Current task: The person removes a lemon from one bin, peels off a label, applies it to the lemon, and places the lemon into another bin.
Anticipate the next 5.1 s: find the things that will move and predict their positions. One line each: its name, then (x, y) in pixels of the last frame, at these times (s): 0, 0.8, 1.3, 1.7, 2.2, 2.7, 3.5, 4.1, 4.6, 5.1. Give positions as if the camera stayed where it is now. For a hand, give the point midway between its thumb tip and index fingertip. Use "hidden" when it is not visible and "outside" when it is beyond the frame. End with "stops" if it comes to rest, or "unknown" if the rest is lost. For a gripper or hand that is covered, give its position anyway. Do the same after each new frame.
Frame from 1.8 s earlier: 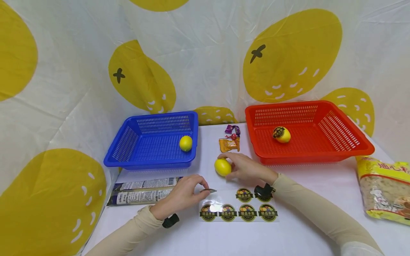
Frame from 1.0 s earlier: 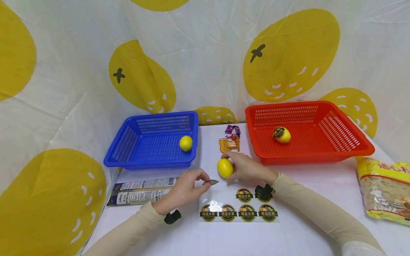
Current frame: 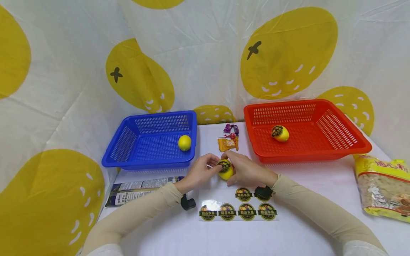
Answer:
right hand: (228, 173) (228, 173) (228, 173) (228, 172) (228, 173) (230, 164) (231, 167) (234, 168) (233, 169) (231, 167)

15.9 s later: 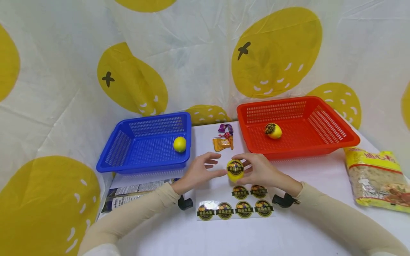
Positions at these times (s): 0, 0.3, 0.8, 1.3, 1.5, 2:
yellow lemon: (235, 170) (253, 168) (281, 150) (299, 131) (301, 126) (298, 115)
round black and gold sticker: (235, 168) (253, 166) (283, 147) (300, 126) (302, 121) (299, 110)
left hand: (228, 164) (236, 164) (250, 151) (259, 144) stops
right hand: (238, 172) (255, 170) (286, 152) (303, 131) (305, 125) (302, 114)

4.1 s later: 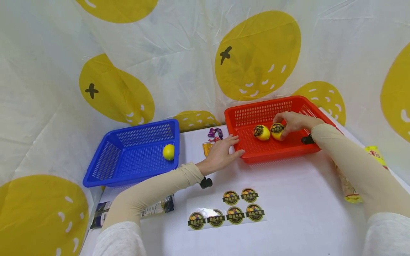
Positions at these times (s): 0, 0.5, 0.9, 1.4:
right hand: (282, 132) (281, 130) (284, 126) (283, 123)

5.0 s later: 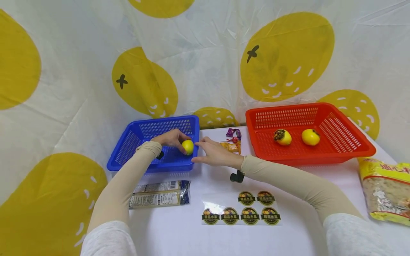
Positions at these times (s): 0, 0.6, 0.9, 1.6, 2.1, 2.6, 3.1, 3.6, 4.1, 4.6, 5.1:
yellow lemon: (188, 147) (187, 148) (185, 147) (178, 141) (176, 140) (196, 146) (216, 161) (227, 166) stops
left hand: (193, 147) (193, 148) (191, 147) (184, 142) (182, 140) (202, 146) (223, 162) (235, 168) (235, 172) (234, 170) (231, 167)
right hand: (197, 152) (197, 152) (197, 152) (201, 152) (214, 156) (225, 158) (231, 163) (232, 167) (232, 169) (235, 168) (237, 165)

